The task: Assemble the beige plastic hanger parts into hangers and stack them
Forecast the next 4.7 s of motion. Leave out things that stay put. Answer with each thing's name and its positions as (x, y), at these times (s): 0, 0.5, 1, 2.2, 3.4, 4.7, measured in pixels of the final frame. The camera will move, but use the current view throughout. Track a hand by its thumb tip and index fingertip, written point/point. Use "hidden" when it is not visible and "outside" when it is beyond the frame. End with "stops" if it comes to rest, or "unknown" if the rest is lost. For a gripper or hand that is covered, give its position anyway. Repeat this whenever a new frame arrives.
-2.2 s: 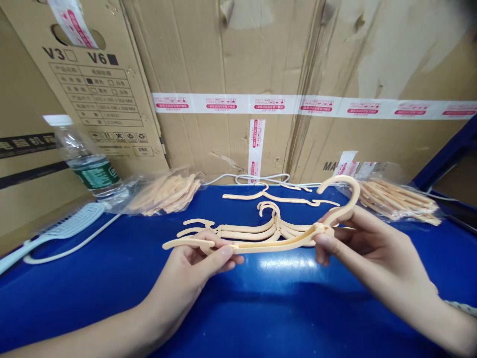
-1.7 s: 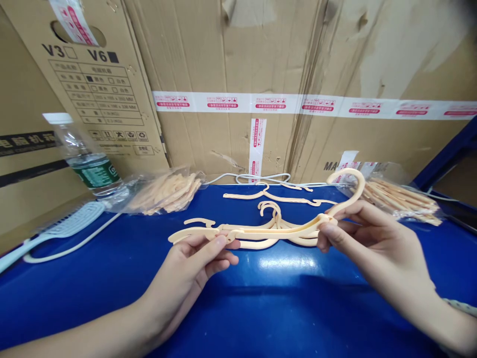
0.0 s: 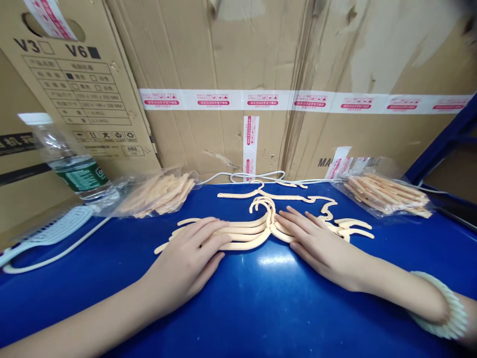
small beige hanger end piece: (294, 185) (294, 185) hidden (292, 184) (288, 171) (226, 235)
left hand: (219, 250)/(232, 240) (219, 249)/(236, 228) (225, 263)/(244, 239) unknown
right hand: (292, 242)/(274, 219) (290, 239)/(279, 214) (288, 204)/(280, 186) (290, 190)/(289, 186) (290, 174)/(290, 176) (267, 191)/(268, 188)

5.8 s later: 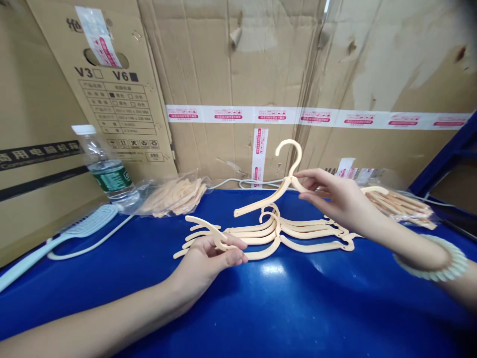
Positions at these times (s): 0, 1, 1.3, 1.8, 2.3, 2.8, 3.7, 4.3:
beige folding plastic hanger: (289, 180) (322, 241) (322, 238) (319, 239) (318, 241) (322, 237) (321, 249) (322, 248)
left hand: (246, 251)/(243, 248) (243, 242)/(238, 248) (245, 243)/(239, 247) (247, 245)/(242, 250) (246, 241)/(245, 245) (245, 252)/(242, 253) stops
right hand: (300, 194)/(295, 183) (319, 243)/(312, 252) (320, 239)/(315, 252) (318, 242)/(315, 257) (318, 244)/(317, 261) (320, 239)/(315, 253) (319, 250)/(314, 266) (317, 247)/(315, 264)

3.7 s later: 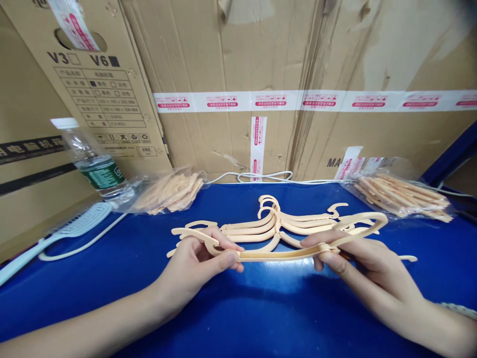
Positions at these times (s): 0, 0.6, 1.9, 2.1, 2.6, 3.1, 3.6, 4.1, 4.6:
beige folding plastic hanger: (278, 236) (278, 236) (278, 236) (278, 236) (278, 236) (278, 236) (278, 236) (276, 229) (270, 206)
beige folding plastic hanger: (324, 249) (325, 248) (327, 246) (323, 234) (316, 222) (289, 243) (273, 241) (274, 238) (269, 212)
small beige hanger end piece: (205, 240) (207, 240) (203, 245) (201, 248) (202, 250) (183, 283) (167, 268) (176, 241) (182, 224)
stack of beige plastic hangers: (277, 221) (277, 221) (277, 221) (277, 221) (277, 221) (277, 221) (277, 221) (275, 219) (269, 199)
left hand: (242, 254)/(234, 253) (241, 251)/(236, 251) (243, 254)/(236, 257) (243, 256)/(237, 258) (241, 242)/(234, 251) (253, 318)/(286, 314) (238, 268)/(247, 270) (232, 248)/(245, 231) (235, 224)/(239, 206)
right hand: (322, 253)/(316, 270) (321, 249)/(318, 267) (319, 249)/(325, 275) (319, 236)/(321, 248) (313, 223)/(319, 226) (287, 246)/(297, 252) (295, 251)/(276, 239) (287, 253)/(282, 217) (279, 221)/(276, 199)

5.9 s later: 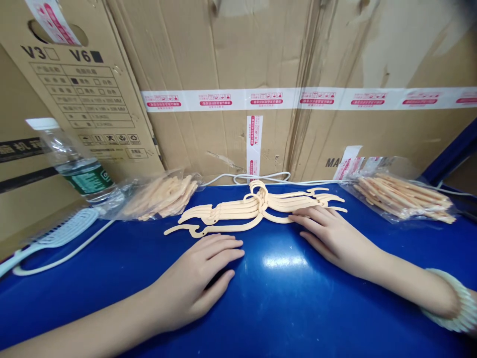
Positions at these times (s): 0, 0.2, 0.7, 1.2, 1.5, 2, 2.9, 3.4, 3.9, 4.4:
beige folding plastic hanger: (262, 213) (264, 216) (264, 216) (264, 216) (264, 216) (264, 216) (275, 189) (266, 203) (259, 207) (258, 204)
small beige hanger end piece: (186, 229) (186, 229) (186, 229) (186, 229) (186, 229) (191, 227) (199, 224) (202, 207) (211, 230) (211, 230)
left hand: (230, 271)/(248, 257) (228, 271)/(248, 259) (227, 259)/(240, 248) (222, 245)/(231, 249) (219, 243)/(227, 250) (213, 241)/(222, 251) (227, 244)/(232, 238) (221, 229)/(217, 205) (225, 234)/(229, 218) (225, 234)/(229, 218)
right hand: (304, 232)/(288, 223) (309, 236)/(291, 217) (315, 238)/(297, 216) (315, 235)/(298, 217) (313, 229)/(296, 216) (311, 224)/(301, 221) (320, 216)/(320, 214) (319, 223)/(310, 219) (320, 218)/(320, 216) (328, 221)/(310, 213)

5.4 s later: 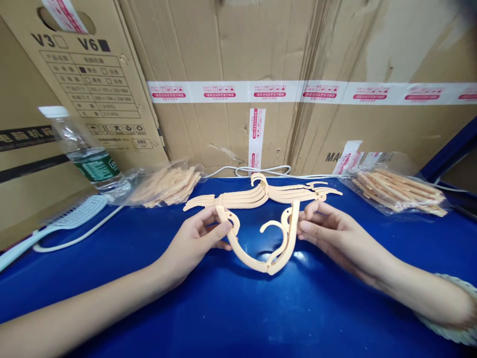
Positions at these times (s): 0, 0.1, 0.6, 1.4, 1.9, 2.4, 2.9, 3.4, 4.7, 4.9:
beige folding plastic hanger: (269, 266) (268, 265) (253, 261) (264, 247) (266, 249) (267, 250) (262, 255) (257, 249) (252, 247) (252, 247)
small beige hanger end piece: (232, 221) (232, 220) (241, 228) (256, 219) (261, 216) (261, 220) hidden hidden hidden hidden
left hand: (236, 221)/(235, 224) (236, 222)/(235, 225) (241, 231)/(235, 217) (244, 257)/(253, 229) (250, 278)/(266, 233) (250, 288)/(267, 232) (247, 278)/(265, 247) (242, 268)/(256, 243) (234, 263)/(256, 239) (231, 259)/(252, 231)
right hand: (300, 226)/(307, 222) (295, 235)/(294, 232) (291, 284)/(261, 247) (290, 264)/(266, 230) (296, 286)/(268, 234) (292, 289)/(265, 241) (287, 264)/(269, 234) (288, 271)/(262, 247) (286, 274)/(260, 245) (288, 267)/(266, 242)

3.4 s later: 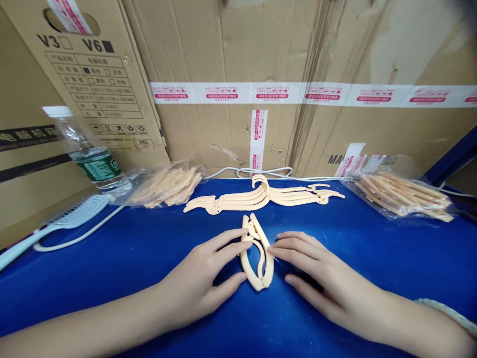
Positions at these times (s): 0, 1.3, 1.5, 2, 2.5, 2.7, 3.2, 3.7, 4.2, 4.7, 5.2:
beige folding plastic hanger: (268, 197) (268, 197) (268, 197) (268, 197) (268, 197) (268, 197) (269, 197) (273, 203) (296, 178) (298, 187) (263, 231)
left hand: (242, 272)/(257, 246) (234, 266)/(257, 242) (230, 262)/(253, 234) (227, 257)/(247, 225) (229, 257)/(248, 225) (227, 255)/(247, 226) (229, 254)/(249, 226) (231, 254)/(249, 225) (230, 237)/(229, 210) (210, 208)/(204, 189) (218, 227)/(215, 190)
right hand: (289, 276)/(263, 250) (287, 279)/(261, 249) (288, 272)/(267, 245) (292, 260)/(277, 247) (293, 256)/(278, 242) (303, 228)/(290, 213) (304, 220)/(291, 207) (303, 217)/(294, 210) (317, 202)/(318, 200) (323, 211)/(316, 204) (306, 246)/(292, 240)

